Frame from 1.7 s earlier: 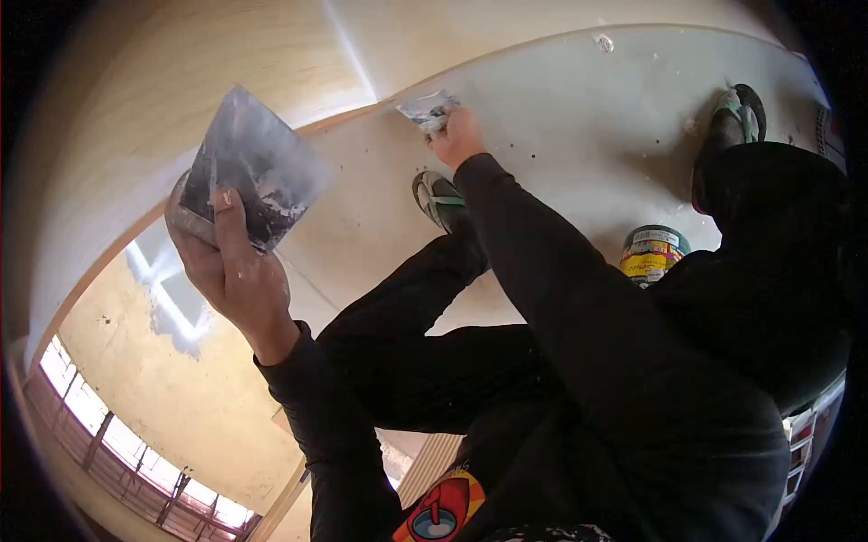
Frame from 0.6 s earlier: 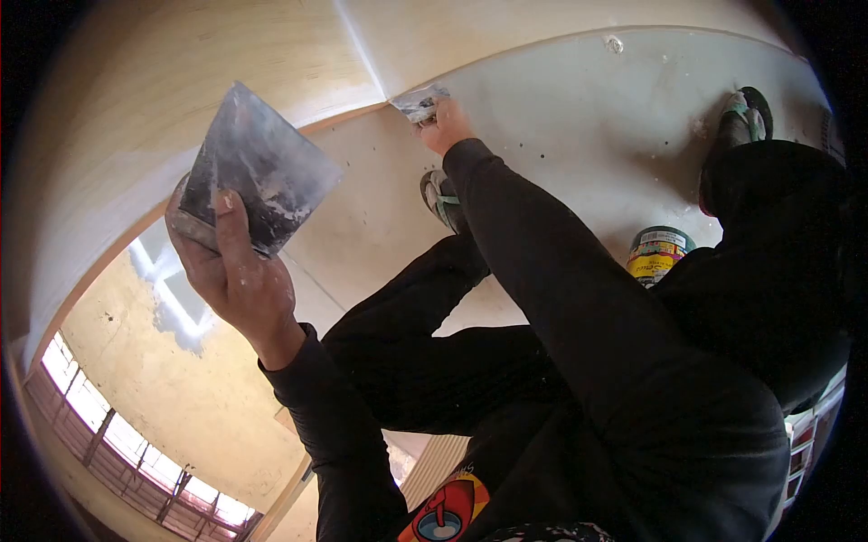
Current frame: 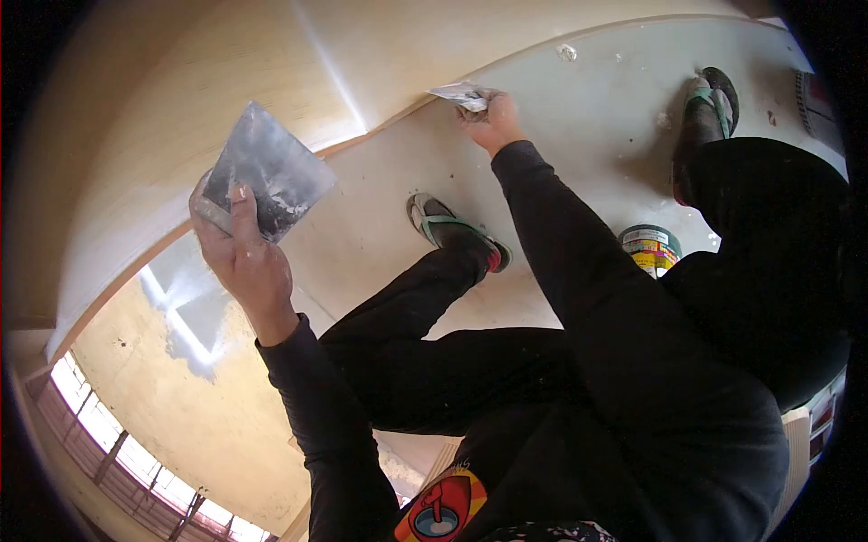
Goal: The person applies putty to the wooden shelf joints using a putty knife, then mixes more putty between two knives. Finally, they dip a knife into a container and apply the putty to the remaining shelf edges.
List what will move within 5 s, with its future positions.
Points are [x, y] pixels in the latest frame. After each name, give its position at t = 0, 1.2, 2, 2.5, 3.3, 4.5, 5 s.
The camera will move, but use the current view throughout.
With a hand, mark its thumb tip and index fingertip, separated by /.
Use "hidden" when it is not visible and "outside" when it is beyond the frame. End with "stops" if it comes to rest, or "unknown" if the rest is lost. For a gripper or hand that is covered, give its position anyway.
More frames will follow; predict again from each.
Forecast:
wide metal putty knife: [264, 173] [268, 137] [268, 162] [266, 164] [232, 186] [216, 212] [216, 203]
smaller metal putty knife: [461, 96] [362, 98] [299, 138] [358, 121] [396, 152] [381, 140] [391, 139]
left hand: [234, 185]/[224, 168] [242, 147]/[230, 130] [249, 167]/[258, 143] [247, 167]/[237, 152] [202, 196]/[192, 192] [191, 228]/[169, 221] [186, 218]/[170, 212]
right hand: [481, 89]/[470, 85] [383, 113]/[342, 95] [308, 158]/[288, 131] [365, 141]/[343, 121] [402, 179]/[397, 156] [375, 156]/[379, 151] [385, 159]/[391, 153]

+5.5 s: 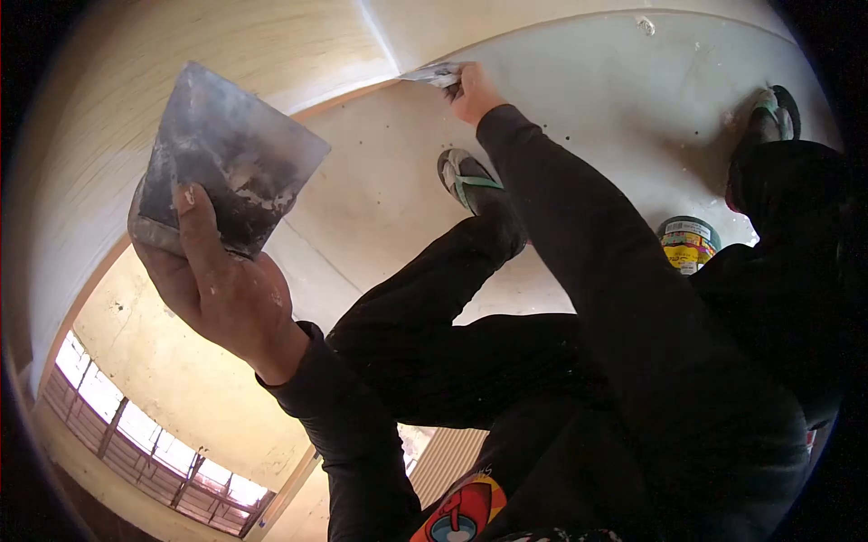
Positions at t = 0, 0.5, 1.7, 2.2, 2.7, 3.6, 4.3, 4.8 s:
wide metal putty knife: [229, 161] [242, 156] [296, 112] [247, 93] [237, 112] [287, 75] [299, 43] [308, 31]
smaller metal putty knife: [435, 76] [429, 86] [385, 14] [428, 128] [439, 92] [564, 45] [423, 49] [377, 53]
left hand: [186, 187]/[163, 179] [199, 183]/[171, 171] [263, 111]/[261, 90] [202, 107]/[199, 81] [212, 142]/[176, 124] [225, 91]/[221, 61] [260, 52]/[243, 35] [282, 35]/[251, 22]
right hand: [455, 66]/[447, 67] [451, 91]/[453, 84] [422, 42]/[385, 11] [429, 135]/[420, 126] [439, 86]/[435, 87] [580, 48]/[562, 36] [436, 65]/[401, 34] [466, 77]/[393, 57]

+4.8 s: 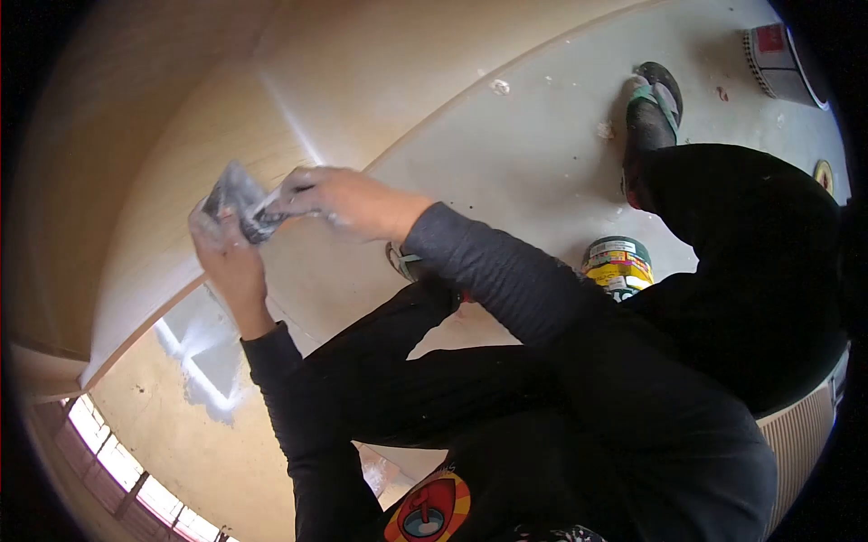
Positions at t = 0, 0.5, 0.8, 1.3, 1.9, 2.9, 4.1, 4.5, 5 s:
wide metal putty knife: [239, 201] [250, 214] [227, 208] [245, 189] [159, 181] outside outside stops
smaller metal putty knife: [271, 207] [279, 188] [314, 198] [293, 132] [406, 89] [691, 33] outside [647, 20] [622, 17]
left hand: [226, 207]/[213, 197] [231, 214]/[232, 200] [207, 217]/[203, 200] [227, 197]/[210, 179] [117, 214]/[106, 189] outside outside outside outside
right hand: [323, 205]/[279, 207] [285, 220]/[253, 189] [321, 210]/[292, 190] [331, 149]/[304, 130] [409, 94]/[390, 90] [661, 17]/[680, 18] [666, 12]/outside [638, 41]/[651, 19] [617, 39]/[633, 12]

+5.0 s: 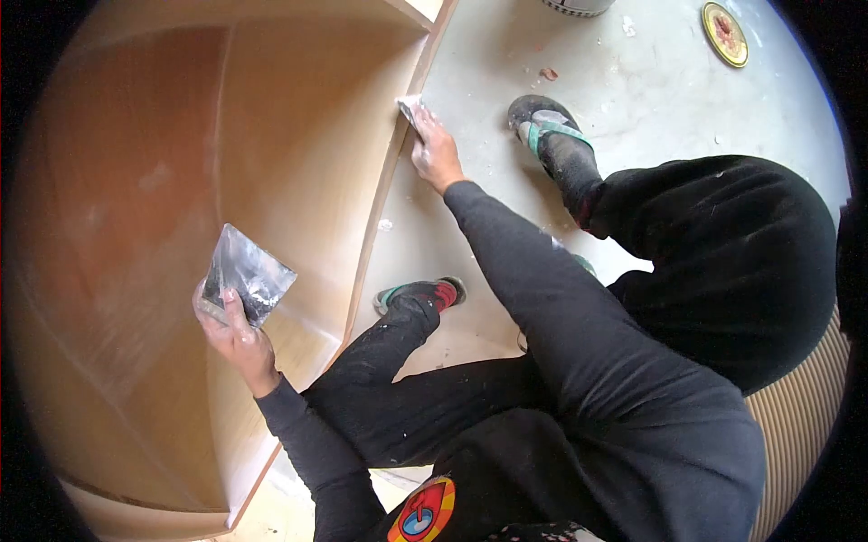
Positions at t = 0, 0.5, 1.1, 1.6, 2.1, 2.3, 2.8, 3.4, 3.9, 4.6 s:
wide metal putty knife: [247, 276] [246, 277] [247, 277] [257, 279] [247, 286] [242, 286] [220, 311] [233, 312] [213, 309] [216, 317]
smaller metal putty knife: [412, 112] [442, 41] [417, 113] [381, 187] [256, 253] [247, 279] [224, 258] [208, 312] [269, 265] [452, 47]
left hand: [223, 289]/[213, 273] [224, 291]/[214, 275] [224, 289]/[215, 273] [236, 293]/[240, 269] [231, 298]/[222, 282] [228, 296]/[218, 283] [205, 327]/[193, 315] [215, 314]/[212, 291] [203, 325]/[195, 306] [195, 336]/[185, 313]
right hand: [423, 132]/[416, 100] [448, 57]/[445, 34] [419, 127]/[417, 102] [391, 186]/[381, 176] [267, 236]/[244, 226] [265, 273]/[251, 266] [258, 277]/[231, 269] [246, 325]/[219, 309] [296, 277]/[273, 261] [449, 45]/[442, 38]

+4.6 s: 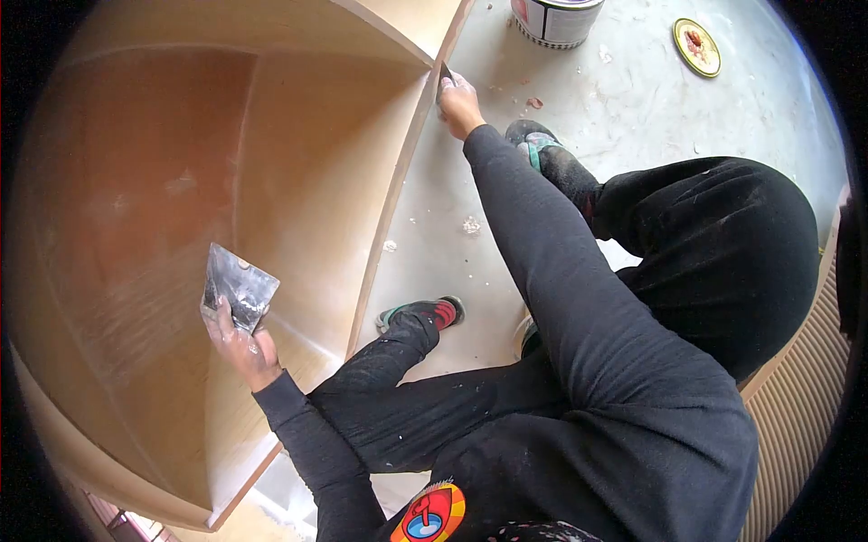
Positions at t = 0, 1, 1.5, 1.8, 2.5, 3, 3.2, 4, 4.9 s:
smaller metal putty knife: [445, 80] [246, 240] [433, 111] [443, 82] [427, 71] [433, 71] [428, 71] [432, 74] [243, 257]
right hand: [442, 78]/[437, 72] [288, 238]/[248, 249] [431, 121]/[421, 99] [446, 92]/[438, 75] [423, 80]/[418, 66] [435, 82]/[425, 62] [433, 86]/[426, 68] [437, 83]/[429, 68] [289, 270]/[242, 269]

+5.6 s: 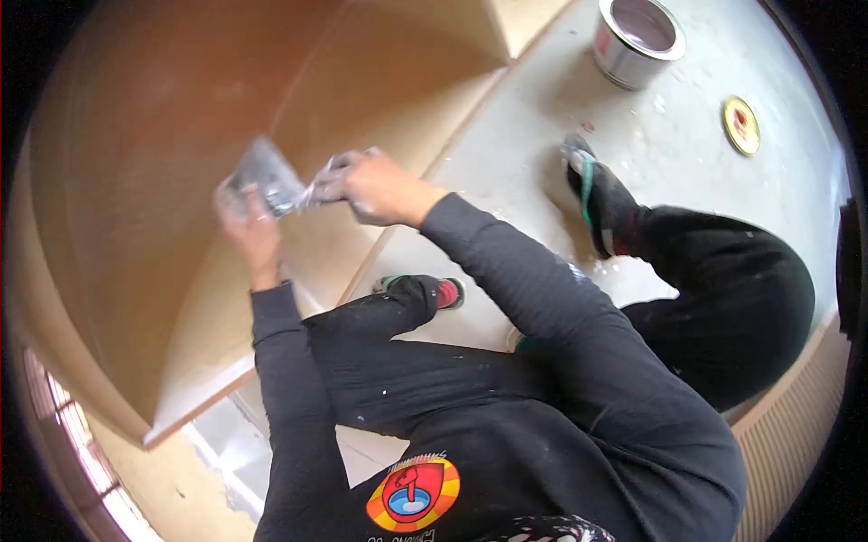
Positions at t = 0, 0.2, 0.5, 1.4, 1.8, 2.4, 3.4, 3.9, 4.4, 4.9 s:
wide metal putty knife: [264, 180] [253, 181] [264, 178] [274, 168] [274, 165] [274, 165] [275, 166] [273, 167] [273, 167] [278, 177]
smaller metal putty knife: [317, 187] [406, 160] [529, 87] [524, 70] [523, 58] [528, 57] [517, 59] [528, 59] [517, 68] [361, 116]
left hand: [248, 184]/[238, 175] [236, 182]/[226, 173] [243, 179]/[233, 170] [249, 166]/[240, 159] [249, 162]/[242, 155] [250, 162]/[241, 154] [250, 163]/[244, 155] [251, 163]/[244, 156] [250, 167]/[244, 156] [253, 183]/[263, 165]
right hand: [362, 189]/[325, 194] [420, 169]/[388, 158] [534, 96]/[528, 74] [525, 68]/[521, 53] [525, 62]/[521, 44] [530, 61]/[525, 41] [517, 59]/[507, 45] [534, 57]/[526, 44] [527, 69]/[514, 57] [375, 94]/[351, 92]

